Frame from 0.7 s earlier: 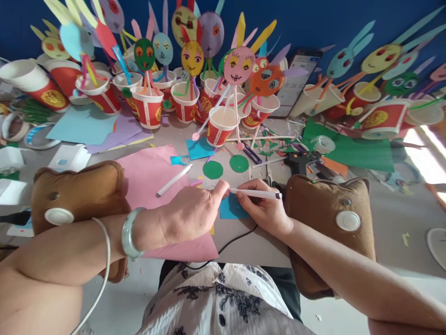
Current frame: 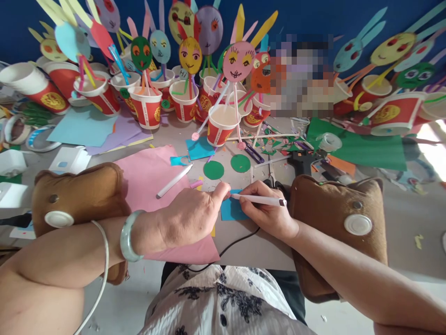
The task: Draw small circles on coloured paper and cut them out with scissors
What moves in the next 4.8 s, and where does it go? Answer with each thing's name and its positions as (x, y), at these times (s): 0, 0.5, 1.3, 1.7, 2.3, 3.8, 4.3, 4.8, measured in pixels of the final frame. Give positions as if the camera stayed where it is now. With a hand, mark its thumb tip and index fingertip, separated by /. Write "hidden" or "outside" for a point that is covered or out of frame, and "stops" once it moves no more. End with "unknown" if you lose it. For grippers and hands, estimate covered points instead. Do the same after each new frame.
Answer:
white marker pen: (259, 199) (259, 201) (249, 190) (246, 191) (262, 185) (250, 195) stops
small red round cap: hidden hidden hidden hidden (234, 188) (227, 193) stops
left hand: (205, 204)/(219, 192) (207, 203)/(221, 190) (211, 203)/(228, 194) (210, 203)/(227, 196) (217, 223)/(219, 223) (213, 226)/(215, 224) (215, 227)/(215, 225) (219, 226)/(221, 220)
right hand: (242, 197)/(245, 200) (240, 199)/(244, 202) (229, 200)/(230, 187) (228, 198)/(227, 186) (235, 191)/(243, 179) (230, 199)/(230, 190) stops

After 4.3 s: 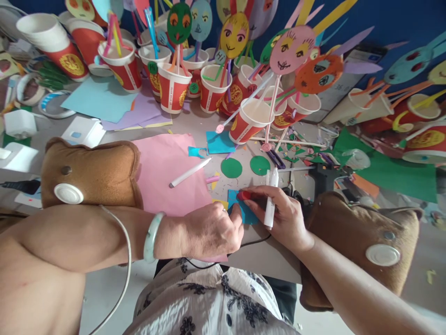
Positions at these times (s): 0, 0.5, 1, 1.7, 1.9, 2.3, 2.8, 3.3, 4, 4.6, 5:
white marker pen: (271, 200) (272, 199) (287, 193) (274, 197) stops
left hand: (228, 227)/(227, 225) (233, 228)/(234, 221) (228, 226)/(231, 222) (236, 227)/(230, 226) (238, 224)/(230, 225) (239, 224)/(232, 221) (239, 225)/(233, 221) (238, 225)/(233, 221) (229, 219)/(228, 221) (234, 225)/(230, 220) (236, 223)/(232, 217)
right hand: (248, 201)/(248, 192) (249, 201)/(249, 192) (263, 197)/(266, 183) (251, 200)/(253, 188) stops

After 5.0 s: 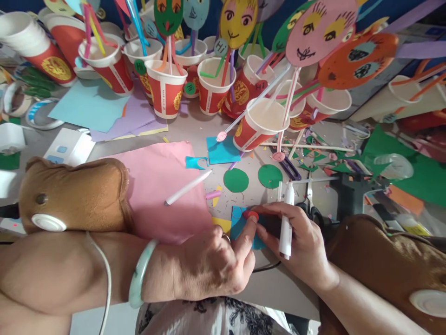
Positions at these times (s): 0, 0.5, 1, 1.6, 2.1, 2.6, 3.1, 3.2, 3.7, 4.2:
white marker pen: (287, 221) (287, 221) (345, 213) (269, 191) (263, 191) (264, 190) (271, 189) (268, 190) (269, 191) (285, 202)
left hand: (239, 253)/(235, 242) (234, 258)/(234, 246) (232, 277)/(238, 246) (235, 269)/(233, 252) (235, 262)/(231, 254) (236, 261)/(230, 252) (235, 263)/(231, 250) (236, 260)/(229, 251) (235, 264)/(234, 250) (232, 272)/(240, 246)
right hand: (257, 221)/(261, 209) (263, 221)/(262, 207) (301, 200)/(275, 194) (249, 196)/(251, 203) (245, 197)/(249, 205) (248, 198)/(250, 204) (251, 195)/(253, 200) (248, 196)/(251, 203) (251, 196)/(255, 203) (258, 203)/(263, 209)

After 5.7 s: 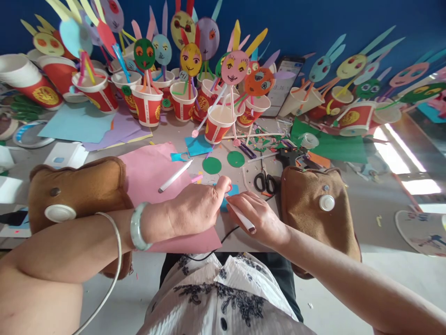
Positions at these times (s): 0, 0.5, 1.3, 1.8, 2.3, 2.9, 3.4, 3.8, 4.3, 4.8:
white marker pen: (241, 216) (244, 216) (252, 184) (274, 172) (278, 168) (263, 162) stops
small red round cap: (229, 187) (229, 186) (230, 184) (254, 178) (262, 175) (253, 168) stops
white marker pen with grey end: (176, 175) (176, 175) (176, 175) (176, 175) (176, 175) (179, 177) (183, 179) (185, 181) (181, 168) (181, 168)
right hand: (235, 209)/(225, 205) (237, 211)/(229, 211) (235, 195)/(235, 182) (250, 183)/(255, 168) (264, 180)/(260, 165) (253, 171)/(249, 159) stops

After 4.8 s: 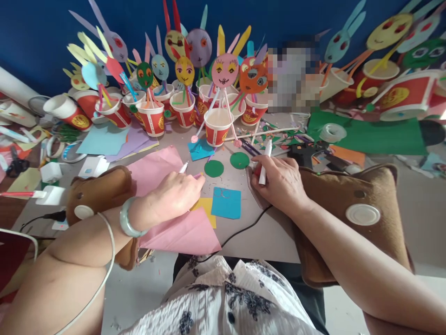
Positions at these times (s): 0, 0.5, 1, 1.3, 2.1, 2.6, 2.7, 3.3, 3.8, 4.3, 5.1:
white marker pen with grey end: (180, 173) (178, 175) hidden hidden (133, 191) stops
left hand: (190, 187)/(193, 187) (187, 191)/(192, 190) (169, 198)/(176, 200) (172, 208)/(177, 214) (179, 211)/(187, 208) (180, 196)/(186, 189) (179, 196)/(186, 189) (184, 204)/(195, 188) (183, 200)/(190, 187) (181, 202)/(183, 198) (199, 203)/(202, 207)

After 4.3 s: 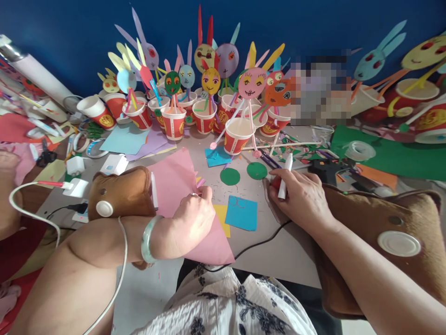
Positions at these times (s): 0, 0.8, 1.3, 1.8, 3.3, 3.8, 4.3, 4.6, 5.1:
white marker pen: (286, 177) (286, 177) (287, 176) (295, 175) (287, 179) (284, 182) (283, 184) (280, 186) (276, 188)
small red round cap: (276, 183) (276, 183) (277, 182) hidden (270, 183) (266, 186) (262, 187) (260, 188) (259, 190)
left hand: (195, 208)/(196, 204) (215, 211)/(217, 216) (207, 210)/(214, 216) (220, 228)/(220, 233) (215, 221)/(223, 224) stops
right hand: (273, 184)/(270, 175) (274, 185)/(269, 174) (273, 184)/(271, 174) (274, 182)/(275, 171) (269, 187)/(269, 176) (266, 188)/(266, 179) (264, 189)/(265, 180) (261, 191)/(262, 183) (261, 193)/(259, 185)

